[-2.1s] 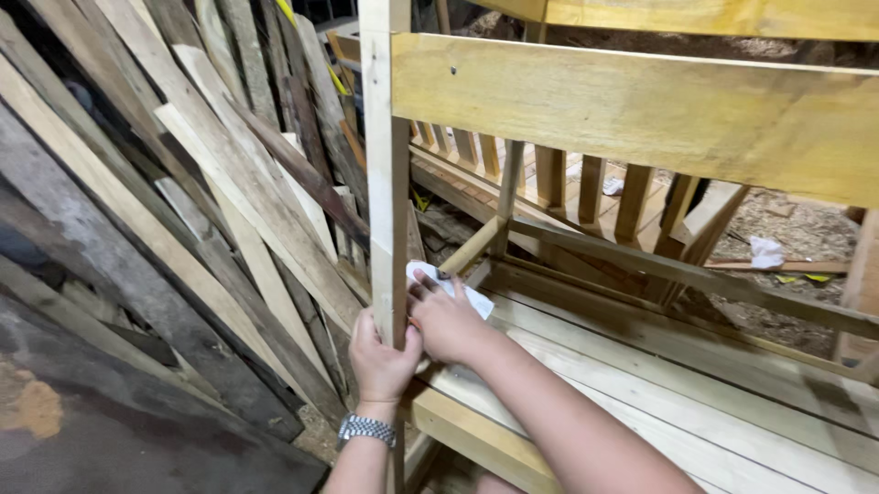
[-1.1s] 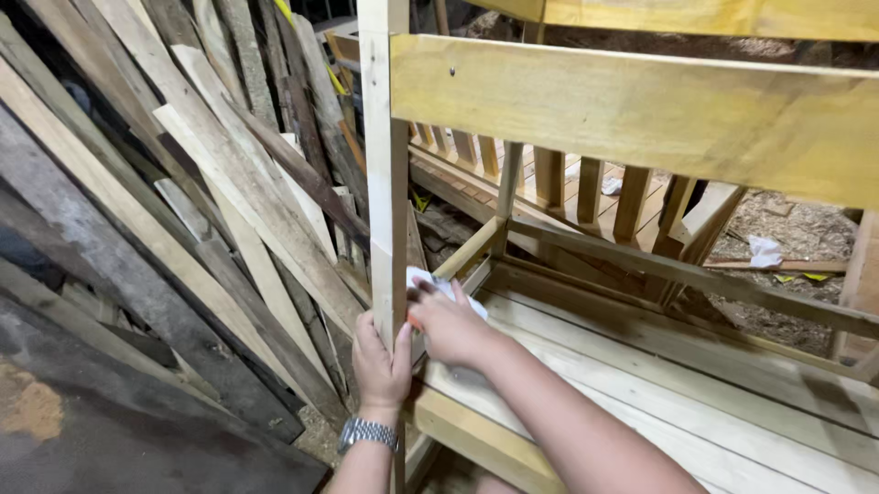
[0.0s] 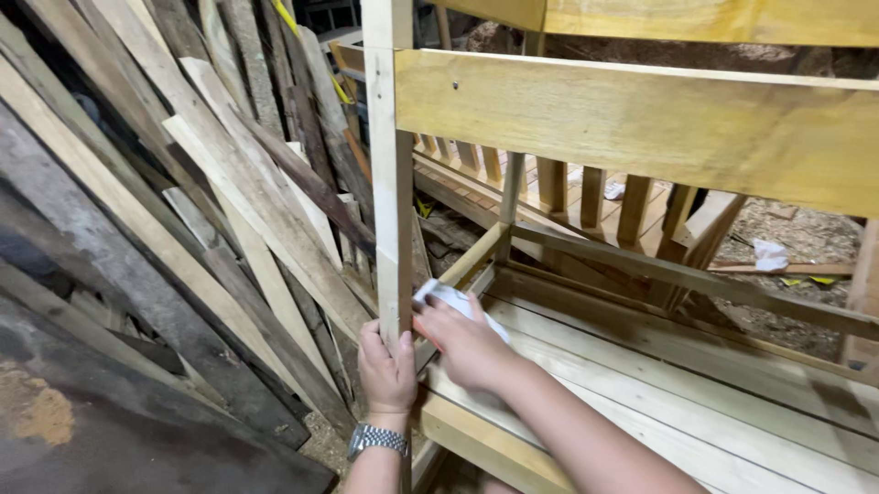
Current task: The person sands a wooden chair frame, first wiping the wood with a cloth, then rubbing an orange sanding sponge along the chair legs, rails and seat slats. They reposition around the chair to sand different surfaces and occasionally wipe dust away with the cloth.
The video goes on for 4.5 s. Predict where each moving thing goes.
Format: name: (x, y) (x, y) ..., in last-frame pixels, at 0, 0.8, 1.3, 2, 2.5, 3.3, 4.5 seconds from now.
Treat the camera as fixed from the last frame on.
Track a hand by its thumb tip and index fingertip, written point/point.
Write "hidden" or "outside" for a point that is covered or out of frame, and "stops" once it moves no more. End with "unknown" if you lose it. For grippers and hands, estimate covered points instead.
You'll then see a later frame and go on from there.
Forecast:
orange sandpaper sheet with white backing: (456, 305) (481, 294) (479, 289) (466, 315) (465, 316) (494, 287) (474, 313)
left hand: (407, 333)/(388, 321) (417, 335)/(390, 319) (419, 329)/(393, 318) (419, 332)/(408, 315) stops
right hand: (447, 345)/(415, 322) (469, 323)/(427, 280) (468, 316)/(434, 282) (441, 350)/(424, 302) (458, 343)/(434, 318) (476, 299)/(453, 253) (448, 340)/(424, 299)

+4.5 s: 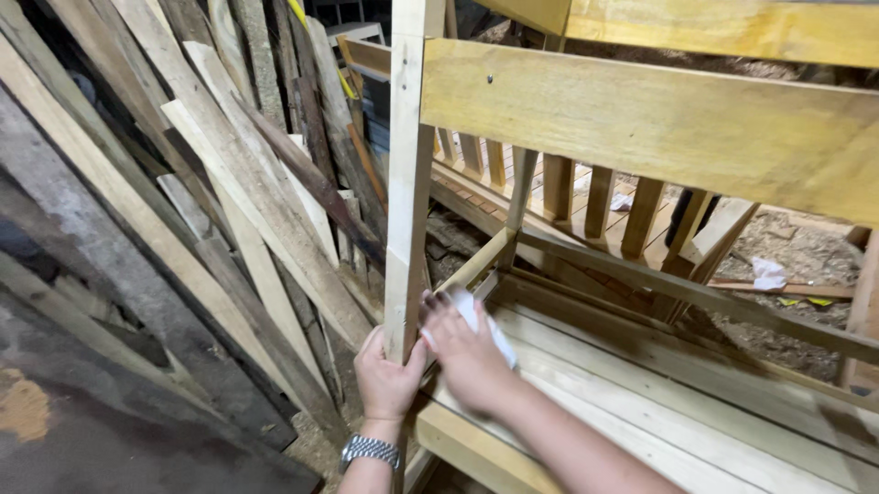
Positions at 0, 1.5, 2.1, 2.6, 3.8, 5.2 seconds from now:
orange sandpaper sheet with white backing: (475, 320) (492, 298) (480, 313) (473, 315) (489, 285) (479, 298)
right hand: (447, 346)/(425, 302) (473, 331)/(447, 286) (459, 348)/(439, 296) (455, 343)/(424, 307) (463, 301)/(443, 285) (474, 342)/(466, 282)

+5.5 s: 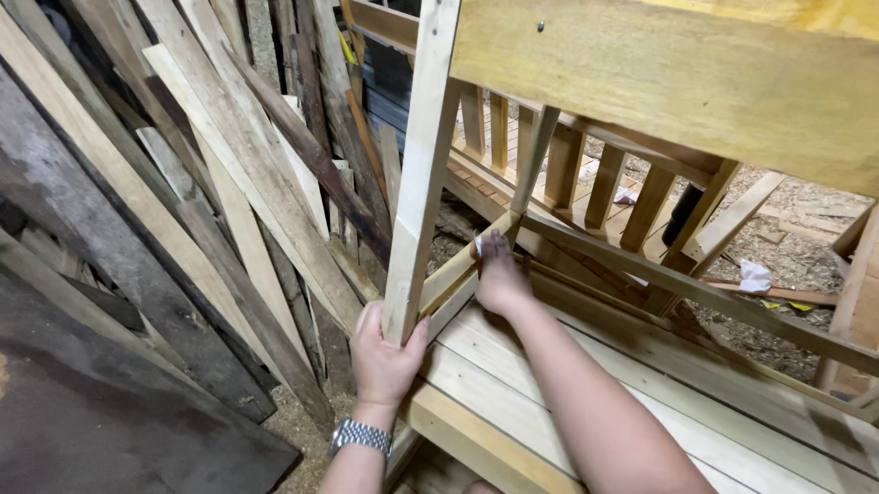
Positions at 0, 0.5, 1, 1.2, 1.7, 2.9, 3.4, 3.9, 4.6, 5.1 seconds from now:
orange sandpaper sheet with white backing: (488, 247) (495, 253) (500, 262) (495, 282) (482, 291) (416, 305) (431, 294) (457, 274) (434, 305) (433, 304)
left hand: (425, 320)/(407, 317) (424, 321)/(404, 317) (418, 320)/(404, 316) (389, 318)/(398, 305) (377, 319)/(380, 300) (389, 317)/(399, 318) (403, 320)/(400, 314) (412, 321)/(402, 323) (392, 320)/(401, 316) (388, 315)/(398, 313)
right hand: (491, 272)/(483, 227) (488, 267)/(474, 244) (482, 278)/(466, 254) (473, 300)/(453, 281) (449, 315)/(427, 274) (449, 268)/(442, 275) (443, 276)/(424, 279) (464, 252)/(456, 264) (452, 264)/(445, 271) (454, 267)/(435, 279)

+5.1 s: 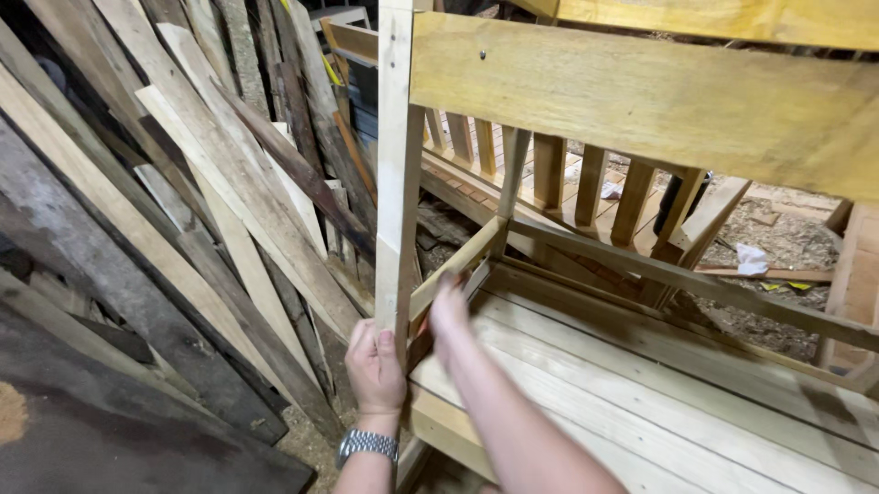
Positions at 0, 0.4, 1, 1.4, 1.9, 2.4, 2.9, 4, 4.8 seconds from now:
orange sandpaper sheet with white backing: (431, 313) (438, 307) (451, 288) (447, 304) (450, 304) (461, 303) (465, 305) (456, 343) (456, 344)
left hand: (386, 327)/(396, 324) (385, 329)/(393, 324) (394, 325)/(397, 331) (416, 331)/(397, 327) (414, 329)/(399, 322) (398, 333)/(394, 321) stops
right hand: (448, 274)/(432, 288) (454, 259)/(446, 272) (479, 258)/(444, 254) (463, 274)/(444, 263) (461, 289)/(441, 272) (461, 295)/(448, 270) (465, 292)/(454, 269) (424, 375)/(425, 379) (440, 365)/(419, 363)

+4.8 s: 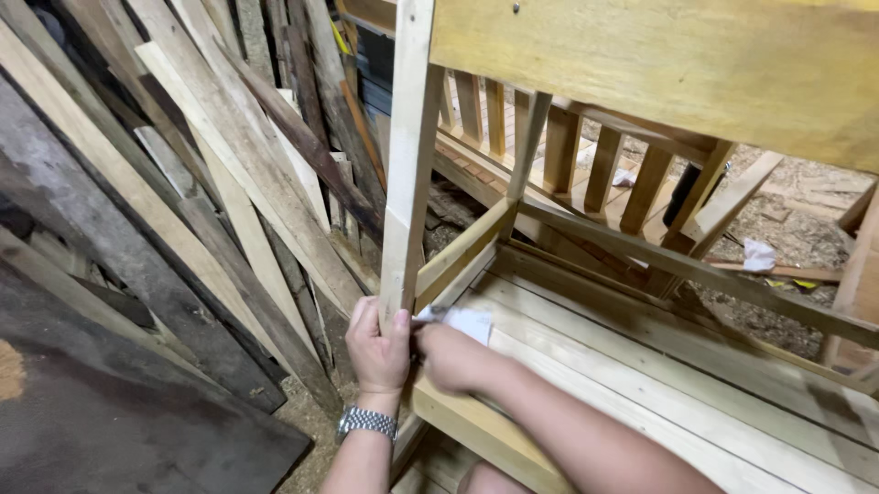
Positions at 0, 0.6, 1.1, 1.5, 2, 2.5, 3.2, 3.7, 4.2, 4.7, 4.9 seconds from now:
orange sandpaper sheet with white backing: (457, 325) (481, 292) (464, 315) (466, 309) (453, 312) (437, 321) (460, 289) (441, 316) (436, 320) (422, 329) (421, 332)
right hand: (440, 345)/(419, 342) (468, 320)/(431, 309) (448, 339)/(417, 336) (454, 333)/(433, 325) (463, 347)/(470, 334) (433, 358)/(422, 347) (432, 320)/(431, 316) (437, 347)/(426, 341) (418, 372)/(409, 353) (413, 336)/(392, 331) (413, 350)/(392, 330)

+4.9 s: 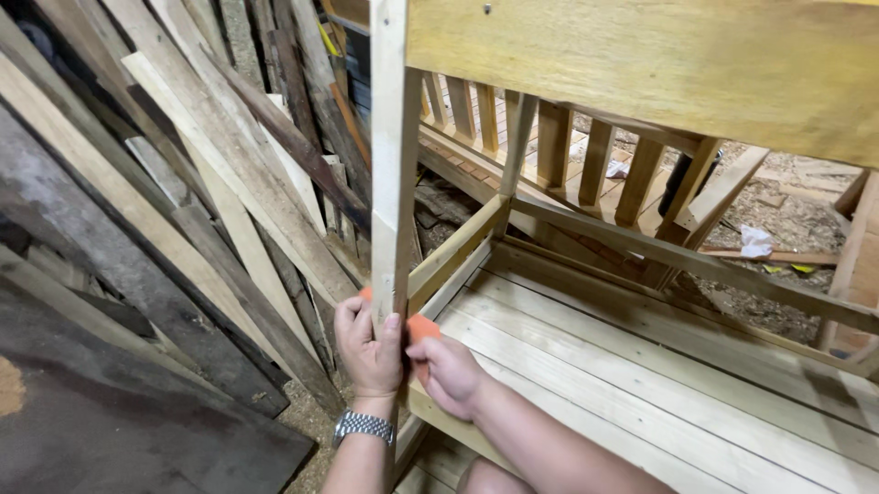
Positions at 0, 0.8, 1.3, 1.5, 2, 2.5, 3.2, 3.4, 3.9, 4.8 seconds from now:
orange sandpaper sheet with white backing: (419, 332) (420, 339) (411, 329) (415, 332) (469, 321) (465, 326) (467, 327) (436, 353) (435, 345) (438, 337)
left hand: (396, 314)/(389, 302) (397, 314)/(396, 304) (372, 298)/(366, 275) (368, 304)/(364, 287) (362, 303)/(372, 297) (354, 296)/(383, 301) (371, 306)/(393, 315) (373, 305)/(395, 311) (370, 306)/(396, 313) (361, 310)/(380, 310)
right hand: (412, 350)/(390, 332) (406, 365)/(387, 336) (392, 355)/(381, 317) (392, 359)/(399, 312) (470, 348)/(459, 332) (482, 338)/(464, 324) (450, 320)/(438, 308) (449, 326)/(430, 321) (431, 358)/(418, 316) (425, 382)/(419, 336)

